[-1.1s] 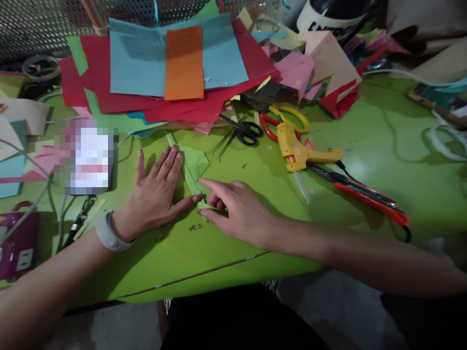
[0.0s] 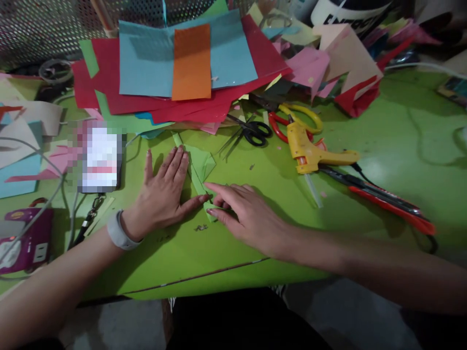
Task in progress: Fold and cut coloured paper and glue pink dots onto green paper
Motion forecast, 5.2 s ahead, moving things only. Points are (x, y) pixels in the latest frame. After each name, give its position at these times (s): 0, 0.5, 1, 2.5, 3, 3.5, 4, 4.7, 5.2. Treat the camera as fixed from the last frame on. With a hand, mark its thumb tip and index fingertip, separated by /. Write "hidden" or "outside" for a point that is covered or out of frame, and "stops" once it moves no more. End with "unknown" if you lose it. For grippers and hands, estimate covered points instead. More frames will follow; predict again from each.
right hand: (211, 209)/(199, 189) (210, 208)/(200, 189) (209, 207)/(199, 187) (214, 246)/(211, 216) (216, 242)/(212, 210) (217, 220)/(215, 206) (213, 223)/(212, 222) (211, 220)/(214, 217) (212, 220)/(212, 217)

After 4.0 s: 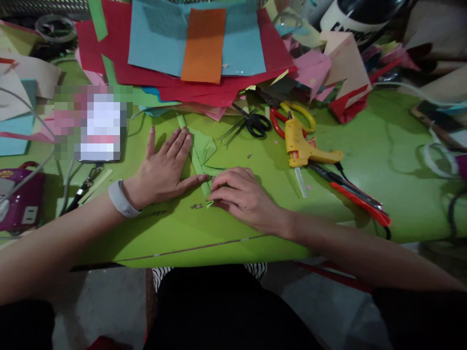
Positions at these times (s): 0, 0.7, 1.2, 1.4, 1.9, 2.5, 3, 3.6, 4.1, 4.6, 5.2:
folded green paper figure: (201, 161) (201, 159) (203, 159) (201, 159) (203, 158) (202, 157) (202, 157) (203, 158) (204, 159) (202, 156) (201, 174)
left hand: (209, 177)/(197, 134) (208, 176)/(197, 133) (209, 176)/(196, 134) (209, 177)/(196, 135) (199, 169)/(196, 134) (207, 176)/(196, 133) (207, 177)/(196, 131) (209, 178)/(197, 133) (205, 176)/(196, 133) (207, 174)/(194, 135) (196, 189)/(195, 143)
right hand: (209, 201)/(207, 202) (207, 199)/(209, 197) (209, 197)/(208, 197) (209, 198)/(210, 198) (207, 191)/(214, 192) (210, 188)/(215, 189) (212, 188)/(215, 191) (216, 186)/(218, 190) (208, 235)/(200, 183) (215, 244)/(201, 198) (229, 205)/(220, 175)

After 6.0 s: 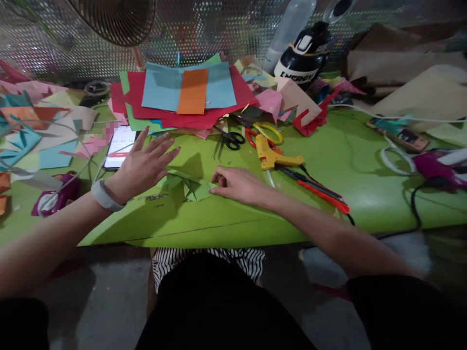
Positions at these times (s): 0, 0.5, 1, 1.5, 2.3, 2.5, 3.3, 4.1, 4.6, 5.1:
folded green paper figure: (190, 185) (195, 170) (204, 175) (205, 171) (205, 167) (206, 167) (205, 164) stops
left hand: (165, 168)/(181, 150) (200, 198)/(210, 177) (186, 184)/(209, 183) (198, 187)/(207, 170) (200, 191)/(209, 178) (200, 191)/(208, 179) (210, 206)/(216, 180) (208, 209)/(215, 180) (210, 205)/(216, 179) (210, 206)/(214, 175)
right hand: (211, 190)/(213, 183) (218, 193)/(208, 176) (216, 200)/(207, 199) (217, 195)/(218, 201) (218, 175)/(217, 170) (219, 173)/(216, 169) (222, 173)/(216, 174) (224, 178)/(218, 170) stops

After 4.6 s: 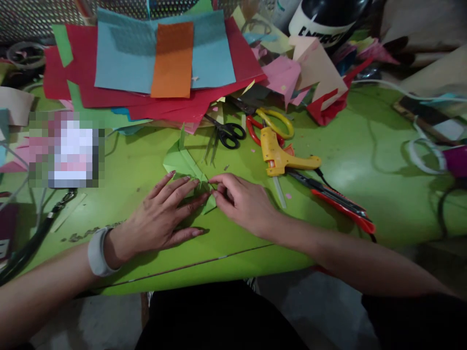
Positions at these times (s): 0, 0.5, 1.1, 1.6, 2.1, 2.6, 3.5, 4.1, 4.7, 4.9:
left hand: (201, 232)/(207, 195) (201, 235)/(205, 191) (203, 233)/(211, 193) (201, 230)/(216, 189) (197, 226)/(217, 194) (197, 228)/(214, 193) stops
right hand: (216, 192)/(209, 184) (214, 192)/(208, 183) (214, 191)/(210, 184) (221, 218)/(215, 201) (222, 206)/(219, 204) (222, 202)/(220, 205) (213, 248)/(210, 197) (215, 238)/(210, 203) stops

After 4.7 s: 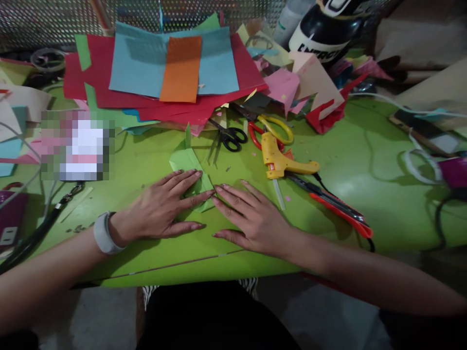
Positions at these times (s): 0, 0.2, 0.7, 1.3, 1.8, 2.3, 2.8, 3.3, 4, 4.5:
folded green paper figure: (192, 167) (191, 167) (193, 166) (195, 169) (195, 168) (195, 168) (194, 169) (196, 185) (180, 181) (203, 201)
left hand: (199, 229)/(212, 192) (199, 227)/(213, 193) (198, 227)/(214, 193) (207, 235)/(218, 210) (209, 238)/(214, 212) (211, 241)/(213, 212) (200, 246)/(209, 216) (157, 224)/(164, 201) (139, 141)/(148, 136) (168, 172)/(165, 157)
right hand: (215, 234)/(211, 201) (215, 233)/(210, 202) (217, 231)/(214, 199) (216, 229)/(213, 198) (215, 226)/(215, 197) (214, 230)/(212, 198) (215, 227)/(214, 199) (207, 214)/(217, 194) (208, 201)/(215, 196) (183, 174)/(184, 170)

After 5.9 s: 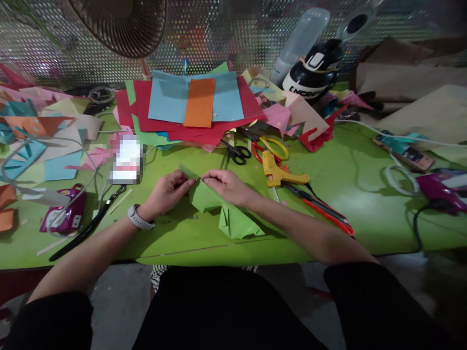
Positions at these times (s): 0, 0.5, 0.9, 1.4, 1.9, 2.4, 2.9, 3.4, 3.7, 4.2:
folded green paper figure: (222, 205) (221, 208) (218, 210) (217, 209) (214, 205) (213, 210) (214, 210) (213, 210) (214, 209) (211, 186)
left hand: (195, 182)/(187, 188) (196, 185)/(195, 186) (191, 191)/(202, 184) (190, 188)/(198, 180) (195, 178)/(189, 185) (196, 180)/(190, 189) (195, 181)/(194, 189) (194, 180)/(191, 189) (197, 182)/(187, 193) (179, 160)/(191, 176)
right hand: (203, 180)/(200, 186) (200, 184)/(200, 187) (203, 181)/(202, 183) (202, 187)/(198, 178) (195, 191)/(202, 185) (192, 194)/(202, 191) (193, 194)/(203, 193) (193, 194)/(203, 194) (195, 190)/(204, 191) (203, 166)/(212, 172)

